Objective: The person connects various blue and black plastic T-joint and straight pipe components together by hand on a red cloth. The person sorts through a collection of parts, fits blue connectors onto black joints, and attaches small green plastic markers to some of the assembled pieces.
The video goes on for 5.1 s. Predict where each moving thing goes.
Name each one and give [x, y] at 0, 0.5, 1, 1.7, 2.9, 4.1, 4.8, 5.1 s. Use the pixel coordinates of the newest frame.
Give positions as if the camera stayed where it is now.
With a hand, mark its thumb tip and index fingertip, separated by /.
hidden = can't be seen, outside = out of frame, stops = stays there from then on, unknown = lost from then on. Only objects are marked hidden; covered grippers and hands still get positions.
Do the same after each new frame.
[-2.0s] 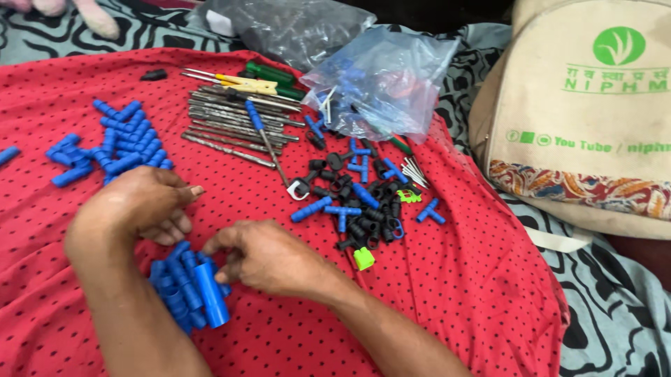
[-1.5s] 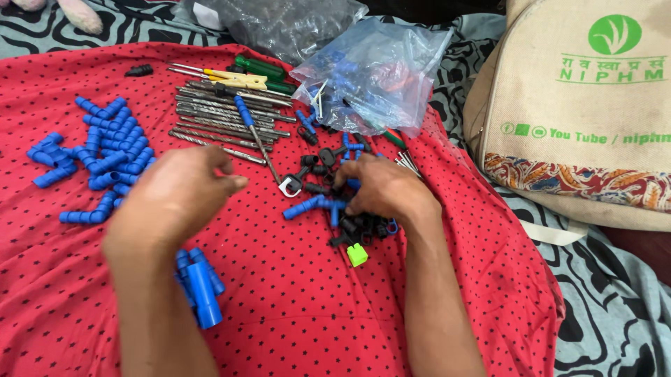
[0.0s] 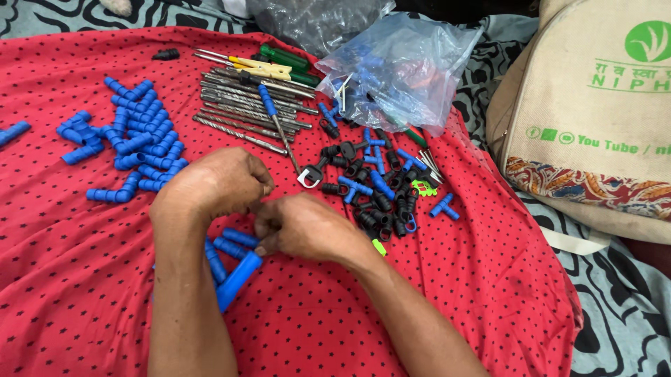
blue T-joint: [354, 188] [354, 188] [362, 191] [371, 195] [364, 196] [360, 156] [358, 153] [357, 151]
left hand: [258, 191]/[266, 191] [253, 176]/[240, 156] [309, 183]/[305, 178] [348, 206]/[353, 195] [342, 199]/[348, 175] [354, 162]/[357, 141] [335, 162]/[340, 112] [329, 156]/[333, 109]
right hand: [264, 255]/[272, 240] [252, 270]/[250, 244] [331, 214]/[326, 203] [409, 167]/[407, 161] [387, 164]/[382, 154] [366, 163]/[359, 157] [342, 154]/[333, 142] [334, 157]/[327, 139]

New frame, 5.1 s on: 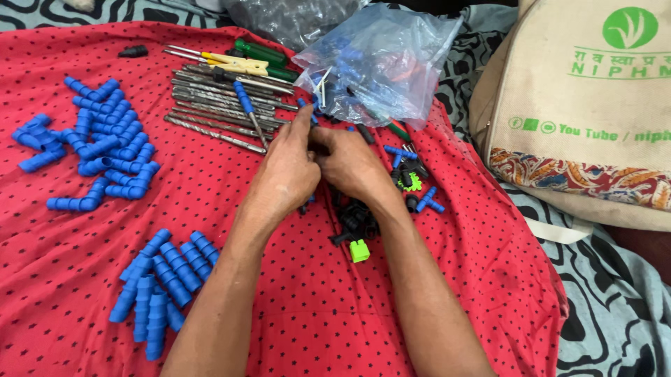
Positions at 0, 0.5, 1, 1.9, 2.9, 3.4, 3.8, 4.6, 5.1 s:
blue T-joint: [331, 151] [330, 148] [434, 177] hidden [470, 202] [475, 201] stops
blue T-joint: [429, 200] [429, 200] [429, 200] [437, 206] [479, 211] [491, 216] [501, 220] stops
blue T-joint: [399, 154] [399, 154] [399, 154] [399, 154] [399, 154] [399, 154] [403, 152] [396, 140] [391, 150]
bunch of black pipe fittings: [354, 209] [354, 209] [354, 209] [354, 209] [354, 209] [359, 178] [353, 188] stops
left hand: [305, 155]/[306, 105] [313, 155]/[323, 128] [399, 203]/[422, 151] [404, 220]/[421, 196] [410, 233]/[421, 206] [376, 208]/[378, 187] [341, 171]/[344, 158] [361, 171]/[354, 163] [361, 169]/[360, 159]
right hand: [310, 156]/[301, 137] [330, 153]/[318, 144] [439, 181]/[428, 169] [430, 197]/[430, 184] [478, 205]/[473, 198] [456, 169]/[457, 161] [398, 160]/[398, 138] [387, 139]/[384, 135] [386, 154]/[383, 140]

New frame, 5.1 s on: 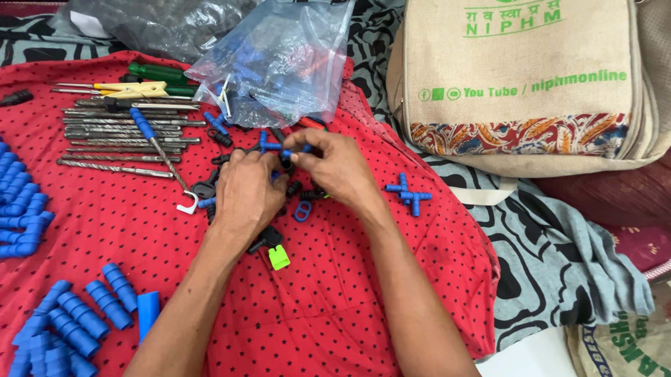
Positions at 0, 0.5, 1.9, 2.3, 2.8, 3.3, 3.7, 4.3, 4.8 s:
blue T-joint: [296, 153] [394, 175] [408, 175] [403, 180] stops
blue T-joint: [208, 202] [208, 202] [208, 202] [208, 202] [219, 219] [204, 181] [189, 145] [206, 132] [259, 144]
green toothed plastic piece: [329, 181] [329, 181] [329, 181] [329, 181] [329, 181] [331, 185] [272, 172] [260, 142] [260, 142]
bunch of black pipe fittings: [278, 197] [278, 197] [278, 197] [278, 197] [255, 202] [255, 188] [255, 188] [246, 161] [241, 166]
blue figure-eight ring: [302, 212] [302, 212] [302, 212] [302, 212] [302, 212] [302, 212] [302, 212] [236, 184] [240, 186]
left hand: [279, 177]/[276, 167] [277, 188]/[279, 171] [406, 223]/[402, 184] [375, 211]/[380, 181] [229, 193]/[213, 186] [229, 190]/[224, 186] [210, 153]/[199, 153] [227, 131]/[223, 125] [257, 140]/[266, 133]
right hand: [293, 158]/[289, 144] [388, 176]/[383, 172] [418, 165]/[413, 164] [389, 148]/[385, 143] [264, 289]/[246, 283] [341, 205]/[334, 166] [291, 200]/[289, 168] [247, 180]/[246, 137] [270, 159]/[268, 139]

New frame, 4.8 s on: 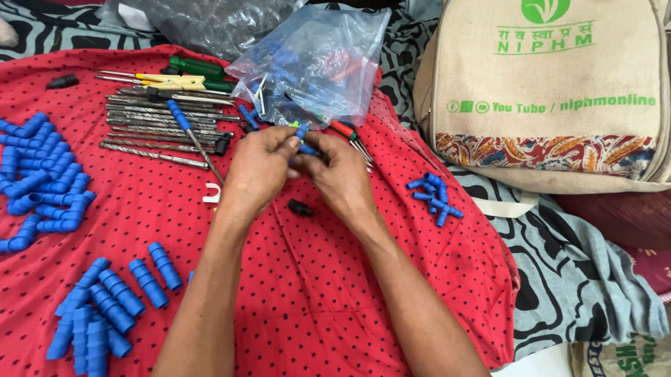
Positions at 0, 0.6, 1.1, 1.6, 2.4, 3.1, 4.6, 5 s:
blue T-joint: [303, 142] [395, 166] [417, 203] stops
bunch of black pipe fittings: [273, 165] [261, 174] stops
clear bluish bag of parts: [309, 67] [309, 67] [309, 67] [322, 55] [312, 57] [311, 59] [305, 68] [305, 68]
blue elbow connector: hidden hidden hidden hidden hidden [243, 106] [297, 145] [269, 141]
left hand: [295, 139]/[302, 133] [381, 181]/[388, 164] [377, 205]/[385, 184] [365, 212]/[372, 199] [358, 210]/[364, 204] [342, 199]/[350, 187] [305, 158]/[301, 143] [273, 138]/[272, 125]
right hand: [304, 158]/[303, 139] [403, 182]/[397, 171] [419, 165]/[414, 156] [317, 90]/[317, 65] [293, 108]/[298, 100] [232, 116]/[237, 96] [318, 140]/[307, 132] [285, 136]/[277, 131]

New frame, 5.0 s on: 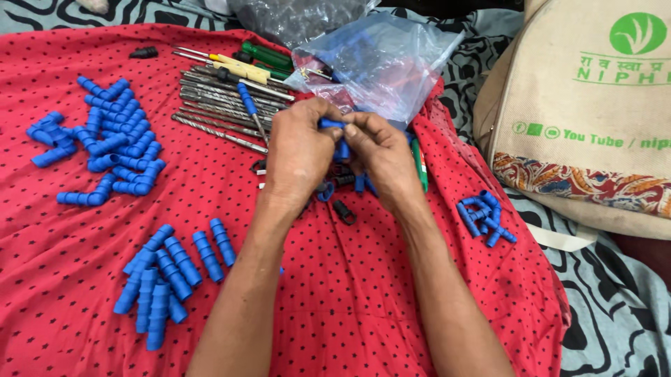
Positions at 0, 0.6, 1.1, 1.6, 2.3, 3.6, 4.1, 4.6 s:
blue tapered nozzle tube: [259, 284] [259, 284] [259, 284] [259, 284] [259, 284] [259, 284] [292, 361] [261, 249]
blue elbow connector: [335, 131] hidden hidden hidden [151, 171] stops
blue straight connector: hidden [363, 140] [363, 140] [368, 140] [375, 139] hidden [188, 310] [188, 310]
left hand: [338, 128]/[338, 116] [174, 118]/[167, 104] [167, 124]/[129, 114] [210, 118]/[173, 104] [351, 148]/[344, 130] [325, 124]/[321, 112] [287, 162]/[293, 140] [182, 209]/[176, 195]
right hand: [347, 129]/[339, 123] [168, 135]/[161, 125] [151, 180]/[151, 170] [354, 122]/[349, 112] [378, 114]/[369, 114] [275, 243]/[258, 247] [279, 360]/[295, 312] [247, 265]/[255, 215]

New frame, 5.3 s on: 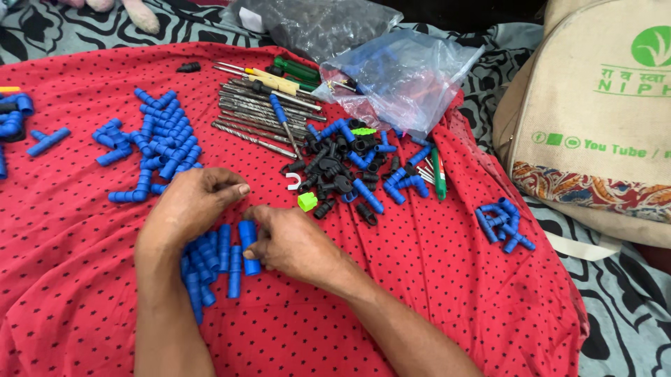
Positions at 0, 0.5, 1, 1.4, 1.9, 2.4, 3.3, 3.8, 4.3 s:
blue tapered nozzle tube: [250, 247] [254, 244] [254, 244] [236, 246] [246, 249] stops
blue straight connector: [368, 196] [368, 196] [368, 196] [368, 196] [365, 185] [360, 189] [269, 244] stops
left hand: [244, 190]/[242, 186] [175, 147]/[186, 143] [245, 191]/[262, 186] [248, 192]/[261, 190] [268, 192]/[272, 182] [348, 195]/[347, 168] [271, 221]/[269, 215] [264, 217]/[271, 208] [389, 200]/[389, 185]
right hand: [246, 254]/[244, 219] [200, 335]/[175, 276] [267, 268]/[257, 219] [241, 269]/[239, 223] [368, 194]/[371, 176] [360, 190]/[361, 169] [283, 227]/[281, 223] [278, 226]/[269, 220] [432, 159]/[433, 149]

